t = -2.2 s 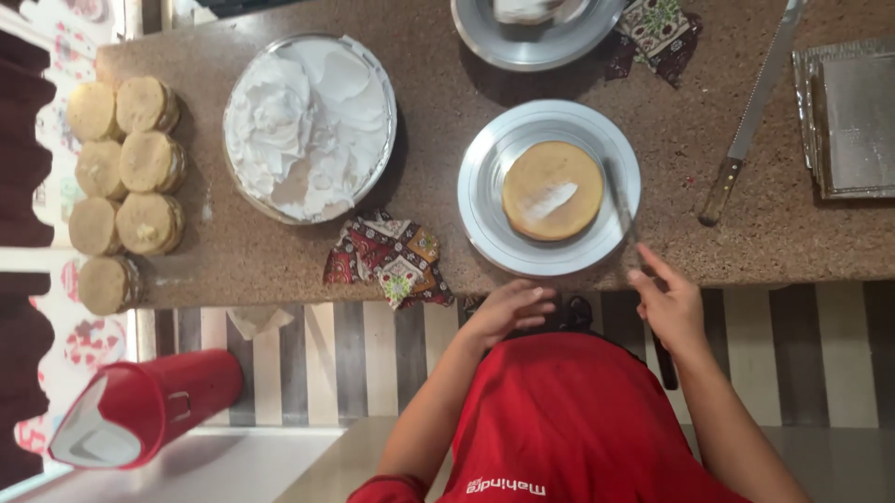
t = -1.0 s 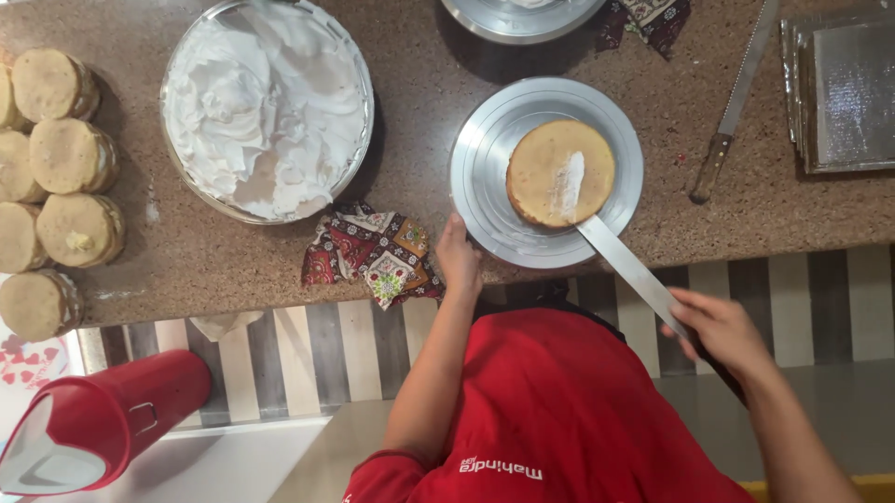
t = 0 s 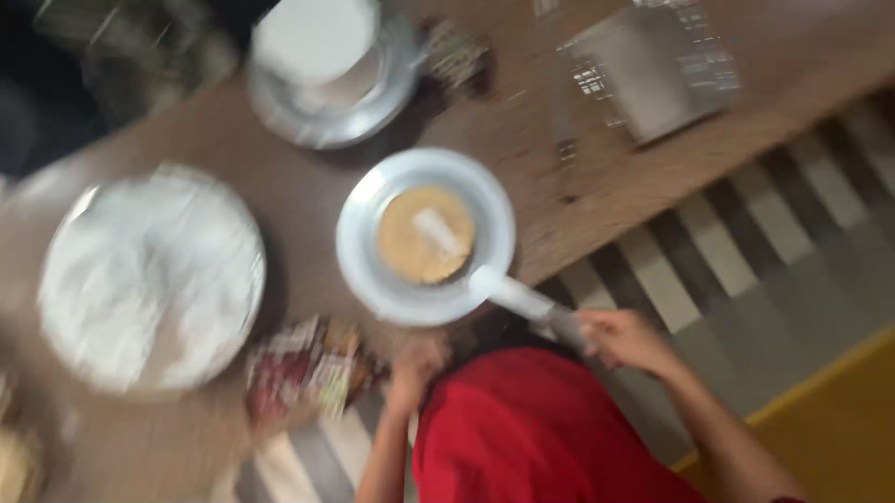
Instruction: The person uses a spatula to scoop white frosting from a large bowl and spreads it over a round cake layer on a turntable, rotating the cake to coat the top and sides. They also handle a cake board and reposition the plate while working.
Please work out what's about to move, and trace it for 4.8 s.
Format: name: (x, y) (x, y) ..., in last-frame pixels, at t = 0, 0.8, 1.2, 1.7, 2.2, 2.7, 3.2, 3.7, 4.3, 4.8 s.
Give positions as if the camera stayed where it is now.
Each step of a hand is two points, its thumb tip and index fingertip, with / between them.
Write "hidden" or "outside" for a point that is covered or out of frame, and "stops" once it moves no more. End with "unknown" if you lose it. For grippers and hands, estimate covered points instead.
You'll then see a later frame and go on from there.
long metal spatula with dark handle: (559, 320) (565, 320) (574, 305) (540, 300) (535, 311) (560, 321) (544, 320) (504, 337) (438, 366) (374, 402)
round layered sponge cake: (425, 233) (424, 234) (423, 232) (420, 234) (419, 227) (421, 234) (415, 231) (410, 244) stops
maroon patterned cloth: (310, 369) (310, 369) (310, 369) (310, 369) (310, 369) (310, 369) (310, 369) (290, 375) (312, 392) (292, 378)
left hand: (418, 334)/(425, 326) (340, 300)/(357, 286) (407, 322)/(421, 312) (376, 312)/(383, 297) (375, 306)/(384, 293) (443, 373)/(442, 364) (352, 319)/(366, 304) (322, 366)/(302, 373) (285, 418)/(293, 393) (297, 370)/(294, 368)
right hand: (587, 327)/(576, 313) (580, 326)/(568, 313) (588, 311)/(579, 298) (537, 293)/(529, 281) (542, 309)/(532, 297) (575, 322)/(565, 309) (557, 323)/(546, 312) (520, 341)/(510, 329) (444, 369)/(436, 355) (418, 399)/(388, 387)

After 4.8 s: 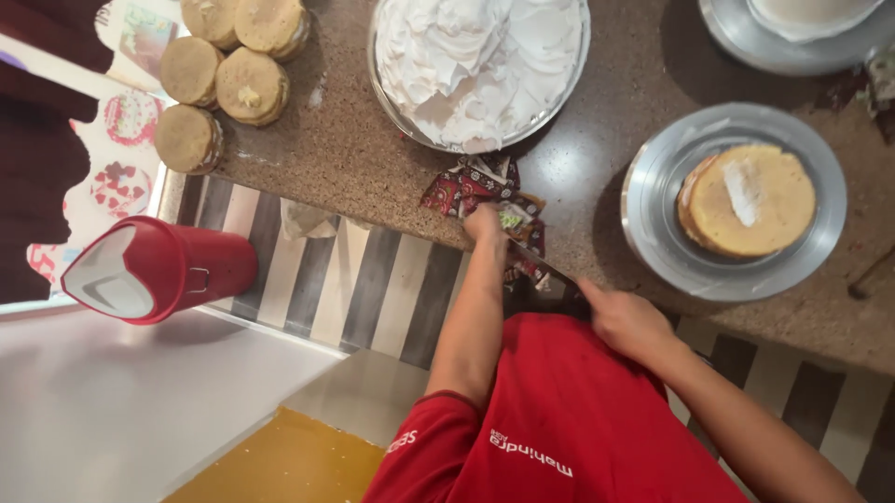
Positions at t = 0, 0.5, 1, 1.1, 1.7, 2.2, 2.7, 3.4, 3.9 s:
long metal spatula with dark handle: (562, 278) (587, 205) (568, 107) (567, 96) (544, 210) (865, 289) (622, 118) (603, 220) (803, 290)
silver cake turntable: (734, 201) (734, 201) (734, 201) (734, 201) (734, 201) (778, 205) (754, 196) stops
round layered sponge cake: (748, 201) (748, 201) (748, 201) (748, 201) (748, 201) (797, 197) (781, 186) stops
maroon patterned cloth: (487, 203) (515, 210) (523, 201) stops
left hand: (501, 201)/(497, 197) (447, 191)/(444, 179) (445, 175)/(442, 156) (447, 172)/(441, 151) (468, 204)/(463, 191) (654, 226)/(662, 204) (461, 178)/(457, 167) (491, 180)/(492, 167) (532, 210)/(537, 200)
right hand: (602, 310)/(583, 279) (590, 215)/(591, 191) (557, 117)/(537, 112) (550, 107)/(529, 99) (550, 212)/(545, 197) (827, 331)/(872, 304) (625, 139)/(589, 116) (612, 217)/(604, 205) (792, 319)/(820, 298)

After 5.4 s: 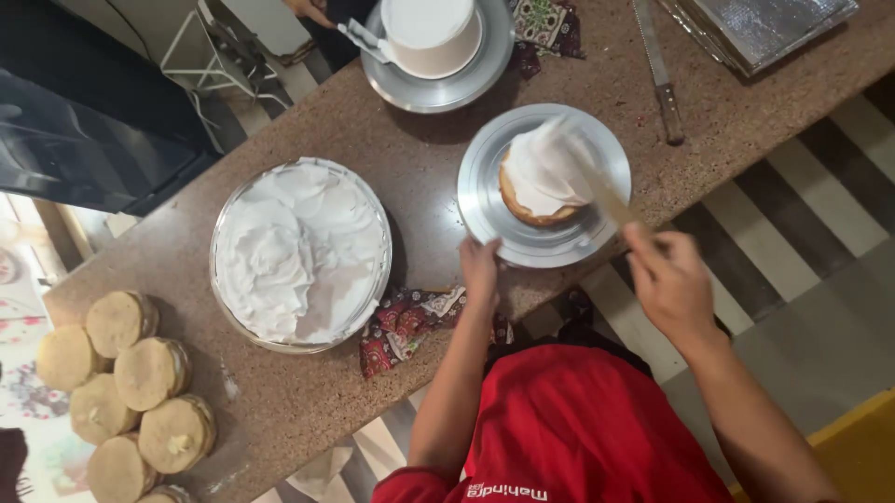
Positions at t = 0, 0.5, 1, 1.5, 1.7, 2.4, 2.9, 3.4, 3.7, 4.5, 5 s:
long metal spatula with dark handle: (629, 228) (674, 227) (641, 246) (662, 225) (667, 220) (642, 227) (634, 232) (634, 229) (624, 234) (450, 297) (423, 315)
left hand: (491, 236)/(487, 227) (518, 270)/(524, 262) (481, 250)/(486, 245) (488, 252)/(498, 246) (488, 249)/(503, 247) (494, 274)/(501, 272) (566, 307)/(572, 311) (556, 300)/(561, 302) (552, 289)/(562, 286) (395, 351)/(381, 338) (386, 323)/(368, 304)
right hand: (639, 259)/(642, 228) (658, 255)/(653, 229) (650, 261)/(648, 233) (653, 250)/(648, 224) (653, 247)/(643, 224) (641, 250)/(635, 225) (634, 253)/(629, 228) (634, 251)/(629, 226) (634, 255)/(624, 231) (459, 306)/(435, 295) (437, 316)/(427, 301)

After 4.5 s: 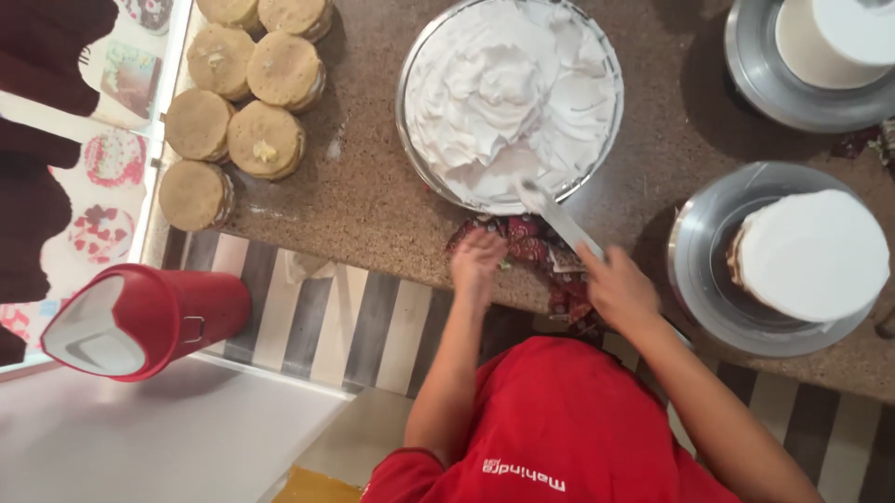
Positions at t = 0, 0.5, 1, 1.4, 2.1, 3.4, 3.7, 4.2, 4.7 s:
long metal spatula with dark handle: (593, 254) (549, 243) (587, 245) (646, 227) (634, 138) (882, 197) (879, 175) (869, 204) (870, 225)
silver cake turntable: (776, 258) (776, 258) (776, 258) (776, 258) (776, 258) (765, 226) (764, 223) (766, 220) (776, 204)
round layered sponge cake: (808, 257) (808, 257) (808, 257) (808, 257) (808, 257) (802, 236) (801, 234) (806, 227) (809, 210)
left hand: (491, 244)/(485, 222) (503, 216)/(504, 186) (483, 228)/(482, 202) (479, 226)/(477, 202) (471, 219)/(472, 194) (670, 251)/(691, 235) (676, 268)/(694, 248) (695, 298)/(706, 286) (698, 237)/(712, 219)
right hand: (593, 269)/(581, 240) (563, 257)/(563, 236) (597, 267)/(589, 239) (658, 233)/(652, 215) (611, 151)/(588, 144) (869, 216)/(836, 193) (875, 202)/(851, 177) (876, 215)/(847, 193) (881, 249)/(846, 213)

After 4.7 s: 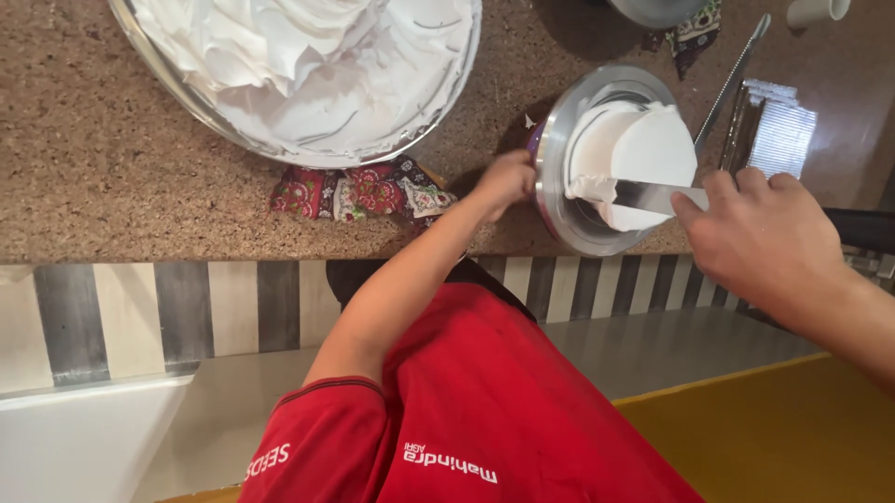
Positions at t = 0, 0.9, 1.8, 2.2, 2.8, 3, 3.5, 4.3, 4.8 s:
long metal spatula with dark handle: (706, 205) (449, 130) (699, 180) (695, 163) (691, 216) (691, 167) (663, 123) (540, 130) (708, 173)
silver cake turntable: (610, 159) (569, 178) (609, 172) (602, 167) (594, 167) (591, 166) (582, 164) (582, 188) (610, 169)
round layered sponge cake: (636, 166) (587, 191) (634, 177) (627, 171) (620, 171) (620, 167) (610, 166) (618, 181) (639, 171)
left hand: (531, 180)/(538, 156) (364, 195)/(341, 162) (529, 197)/(541, 187) (531, 213)/(537, 199) (534, 177)/(535, 154) (538, 197)/(546, 181) (532, 195)/(535, 169) (531, 223)/(534, 205) (533, 200)/(546, 184)
right hand: (715, 230)/(686, 191) (445, 130)/(433, 123) (711, 205)/(699, 178) (715, 190)/(704, 171) (693, 233)/(683, 208) (702, 195)/(687, 168) (672, 132)/(668, 120) (539, 129)/(531, 118) (723, 188)/(713, 165)

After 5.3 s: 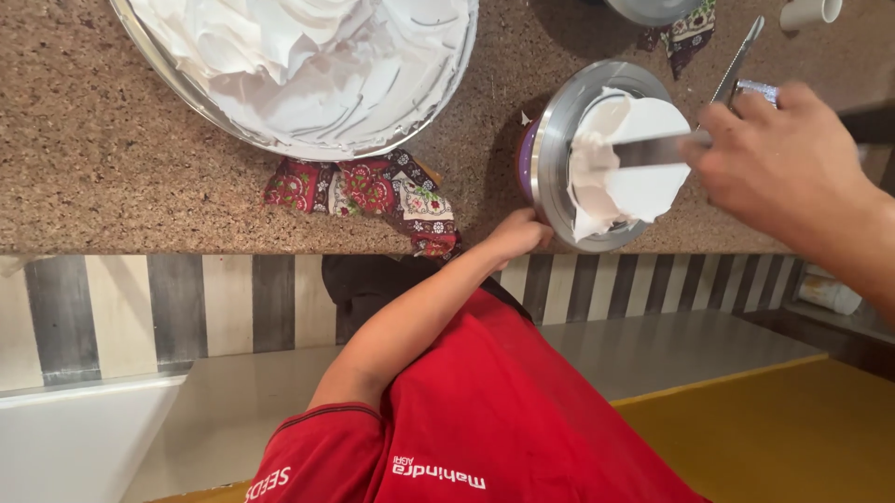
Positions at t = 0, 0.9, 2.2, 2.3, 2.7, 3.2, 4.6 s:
long metal spatula with dark handle: (713, 145) (703, 186) (698, 184) (697, 183) (693, 190) (585, 200) (613, 298)
silver cake turntable: (604, 156) (599, 162) (600, 158) (600, 155) (597, 158) (632, 169) (667, 175)
round layered sponge cake: (632, 161) (626, 169) (634, 165) (634, 162) (629, 164) (661, 168) (678, 167)
left hand: (547, 236)/(551, 232) (537, 188)/(540, 175) (519, 190)/(530, 176) (521, 207)/(531, 191) (524, 219)/(532, 210) (379, 191)/(378, 159) (520, 271)/(518, 273)
right hand: (717, 171)/(705, 149) (706, 193)/(700, 179) (691, 195)/(708, 195) (694, 193)/(709, 193) (694, 199)/(705, 198) (599, 237)/(589, 200) (618, 303)/(624, 280)

